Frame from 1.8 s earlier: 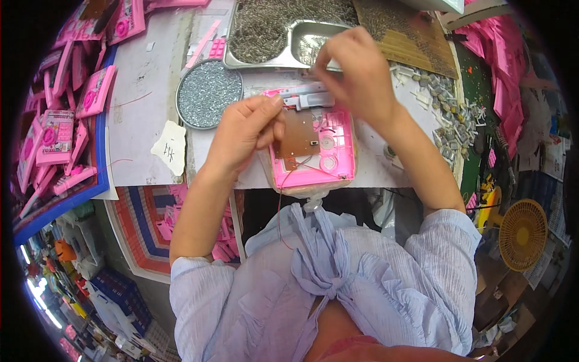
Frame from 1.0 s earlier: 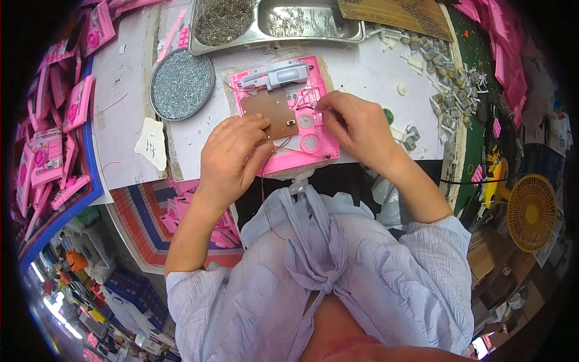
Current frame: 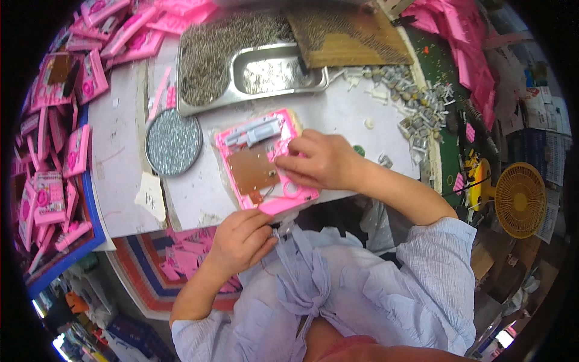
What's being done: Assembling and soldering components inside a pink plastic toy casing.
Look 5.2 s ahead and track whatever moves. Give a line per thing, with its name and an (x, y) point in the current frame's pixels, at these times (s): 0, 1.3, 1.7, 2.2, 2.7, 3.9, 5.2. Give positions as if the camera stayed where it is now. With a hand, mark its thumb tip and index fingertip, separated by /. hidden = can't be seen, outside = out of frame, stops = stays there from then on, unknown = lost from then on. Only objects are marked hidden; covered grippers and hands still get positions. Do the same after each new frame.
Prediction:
flat white plastic piece: hidden hidden hidden hidden hidden (309, 214) (291, 168)
small metal springs: hidden hidden (254, 219) (243, 216) (246, 203) hidden hidden
left hand: (273, 240)/(268, 230) (267, 225)/(262, 218) (260, 220)/(258, 215) (247, 218)/(246, 209) (243, 206)/(248, 196) (296, 219)/(303, 218) (267, 162)/(265, 158)
right hand: (292, 173)/(281, 162) (422, 41)/(410, 38) (303, 183)/(296, 175) (299, 193)/(296, 185) (380, 98)/(381, 89) (327, 222)/(311, 208) (307, 170)/(303, 162)

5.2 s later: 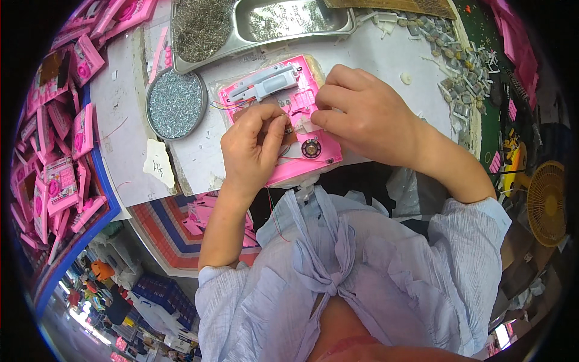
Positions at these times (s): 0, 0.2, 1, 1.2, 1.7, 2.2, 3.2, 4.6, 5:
small grey rectangular component: hidden hidden hidden hidden (434, 58) (406, 80) (436, 108) (389, 108) (375, 129)
left hand: (282, 118)/(279, 114) (284, 118)/(281, 114) (297, 177)/(302, 160) (290, 178)/(296, 165) (348, 125)/(354, 109) (395, 78)/(388, 80) outside (332, 138)/(340, 127) (334, 154)/(335, 136)
right hand: (330, 128)/(324, 119) (330, 129)/(320, 116) (451, 72)/(450, 65) (440, 58)/(445, 54) (430, 63)/(440, 62) (402, 98)/(407, 68) (429, 122)/(438, 91) (397, 114)/(389, 95) (378, 147)/(363, 108)

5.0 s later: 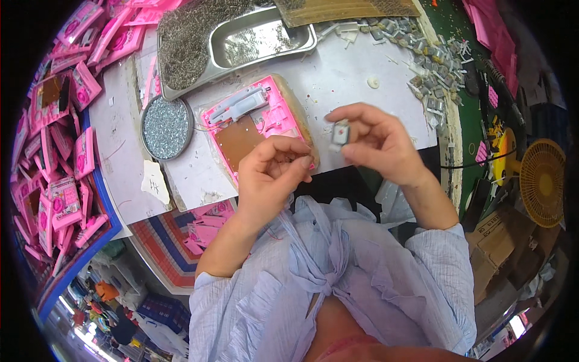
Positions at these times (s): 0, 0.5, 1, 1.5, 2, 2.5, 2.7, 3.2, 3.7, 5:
small grey rectangular component: (340, 134) (316, 147) (311, 161) (305, 164) (321, 144) (285, 113) (289, 113) (282, 116) stops
thin yellow wire: hidden (201, 129) (201, 129) hidden hidden hidden hidden hidden hidden (226, 140)
left hand: (305, 162)/(304, 146) (302, 166)/(289, 146) (294, 168)/(285, 159) (288, 173)/(281, 165) (280, 125)/(275, 119) (274, 160)/(271, 149) (233, 144)/(216, 132) (238, 142)/(231, 140) (232, 147)/(221, 142) (226, 144)/(221, 142)
right hand: (344, 151)/(327, 116) (316, 164)/(296, 136) (314, 172)/(304, 154) (312, 171)/(303, 165) (331, 149)/(321, 137) (288, 116)/(283, 103) (290, 117)/(285, 104) (268, 120)/(254, 111) (240, 133)/(236, 125) (247, 130)/(241, 123)

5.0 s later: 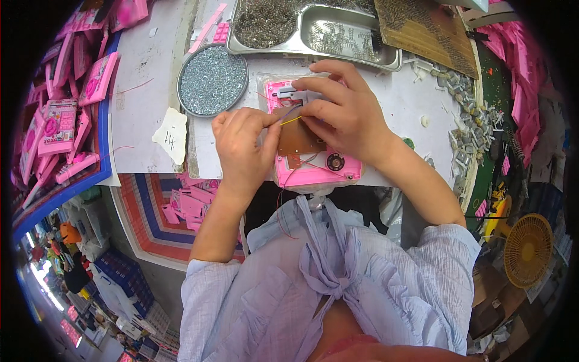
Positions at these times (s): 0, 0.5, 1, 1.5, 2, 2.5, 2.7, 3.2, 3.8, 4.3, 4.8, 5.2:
black soldering iron: hidden hidden (502, 162) (520, 197) (417, 168) (399, 164) (399, 164) (405, 165) (412, 162) (402, 160) (395, 163) (399, 169)
thin yellow wire: (291, 120) (340, 113) (345, 118) hidden hidden hidden hidden hidden hidden hidden hidden hidden
left hand: (276, 124)/(273, 120) (328, 120)/(333, 107) (332, 121)/(333, 114) (334, 122)/(333, 115) (331, 123)/(331, 115) (331, 123)/(331, 115) (331, 123)/(331, 115) (332, 124)/(333, 116) (333, 125)/(332, 116) (336, 120)/(334, 116) stops
right hand: (309, 119)/(308, 109) (339, 119)/(344, 113) (501, 180)/(503, 175) (523, 214)/(524, 204) (409, 177)/(421, 163) (393, 173)/(400, 158) (391, 173)/(399, 159) (397, 173)/(405, 160) (404, 169)/(413, 154) (394, 166)/(402, 153) (387, 168)/(393, 158) (393, 179)/(398, 168)

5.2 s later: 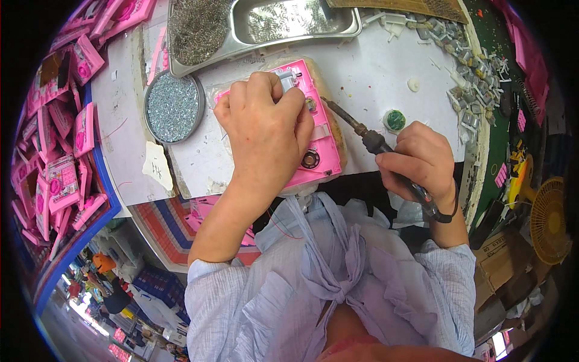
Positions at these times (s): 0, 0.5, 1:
right hand: (383, 164)/(380, 155) (375, 159)/(368, 150) (380, 161)/(374, 150)

